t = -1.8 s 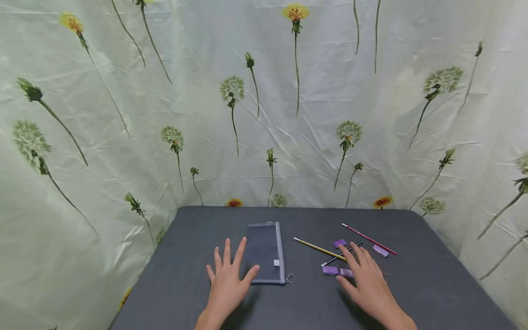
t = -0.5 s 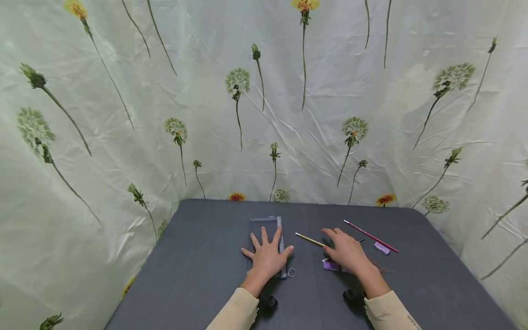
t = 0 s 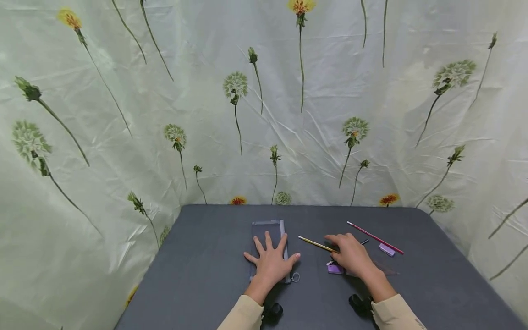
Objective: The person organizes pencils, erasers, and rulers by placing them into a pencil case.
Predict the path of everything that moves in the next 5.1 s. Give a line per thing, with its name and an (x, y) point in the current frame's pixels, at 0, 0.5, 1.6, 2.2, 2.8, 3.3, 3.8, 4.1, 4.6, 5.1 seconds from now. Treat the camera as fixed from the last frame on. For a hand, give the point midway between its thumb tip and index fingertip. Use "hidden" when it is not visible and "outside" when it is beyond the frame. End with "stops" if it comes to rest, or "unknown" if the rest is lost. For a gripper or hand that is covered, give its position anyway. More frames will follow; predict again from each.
translucent mesh pencil case: (269, 249) (269, 250) (276, 242) (280, 238) (283, 237) (285, 239) (287, 242) (288, 241) (286, 243) (284, 245)
yellow pencil: (322, 247) (321, 247) (329, 237) (320, 239) (307, 231) (298, 229) (293, 230) (291, 231) stops
left hand: (291, 246) (292, 248) (278, 233) (274, 227) (275, 223) (278, 223) (280, 223) (279, 222) (277, 221) (274, 222)
right hand: (326, 248) (327, 248) (330, 244) (318, 241) (303, 231) (294, 228) (289, 230) (285, 231) stops

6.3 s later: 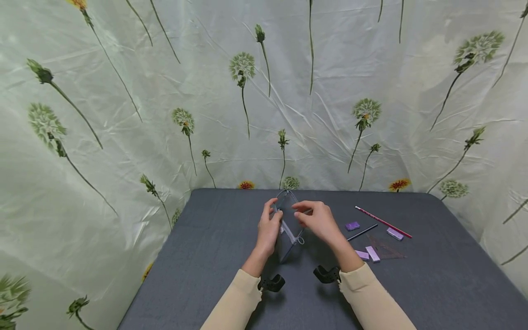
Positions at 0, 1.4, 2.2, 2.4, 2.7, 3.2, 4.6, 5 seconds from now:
right hand: (291, 212) (354, 200) (395, 218) (400, 223) (401, 228) (401, 228) (413, 236) (405, 239)

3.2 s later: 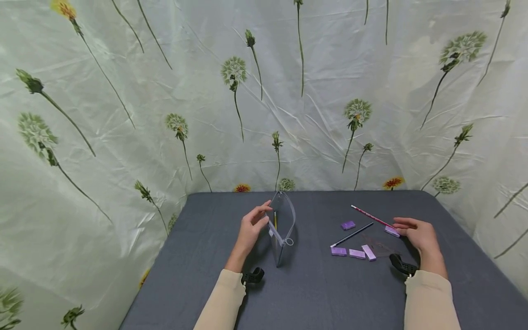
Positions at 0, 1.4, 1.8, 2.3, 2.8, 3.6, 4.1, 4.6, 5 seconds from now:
red pencil: (379, 220) (384, 225) (383, 223) (383, 221) (383, 211) (357, 212) (347, 212) (335, 207) (323, 207)
right hand: (396, 226) (407, 234) (400, 236) (401, 236) (395, 227) (362, 220) (349, 219) (336, 217) (323, 216)

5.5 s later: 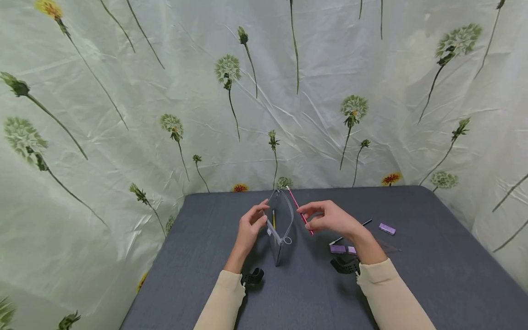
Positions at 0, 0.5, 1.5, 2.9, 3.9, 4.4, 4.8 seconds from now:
red pencil: (300, 211) (291, 216) (286, 217) (282, 215) (274, 219) stops
right hand: (301, 220) (289, 224) (283, 221) (278, 221) (287, 215) (308, 215) (323, 225)

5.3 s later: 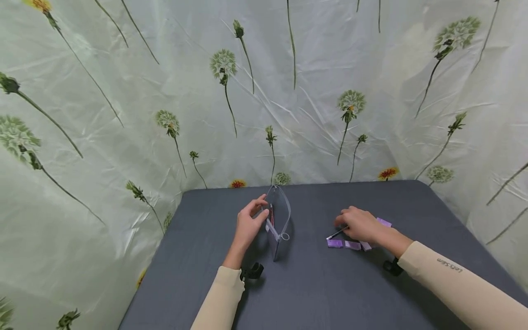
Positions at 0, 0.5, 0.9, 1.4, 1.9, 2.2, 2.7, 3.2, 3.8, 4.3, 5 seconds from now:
dark blue pencil: (346, 228) (348, 228) (347, 228) (348, 227) (350, 227) (350, 224) (346, 224) (336, 227) (320, 232) (307, 231) (297, 225)
right hand: (339, 230) (346, 229) (351, 229) (353, 228) (354, 228) (353, 226) (349, 226) (337, 230) (319, 232) (302, 226) (290, 222)

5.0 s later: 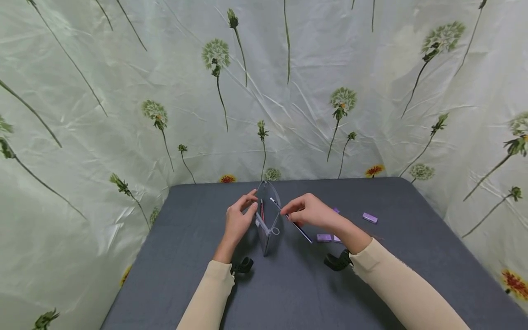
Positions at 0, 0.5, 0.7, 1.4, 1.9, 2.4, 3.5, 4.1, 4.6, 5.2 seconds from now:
dark blue pencil: (291, 220) (285, 214) (281, 214) (272, 207) (267, 207) (266, 209) (261, 213) stops
right hand: (283, 217) (277, 211) (274, 212) (265, 204) (260, 202) (258, 204) (267, 195) (295, 197) (328, 202) (351, 219)

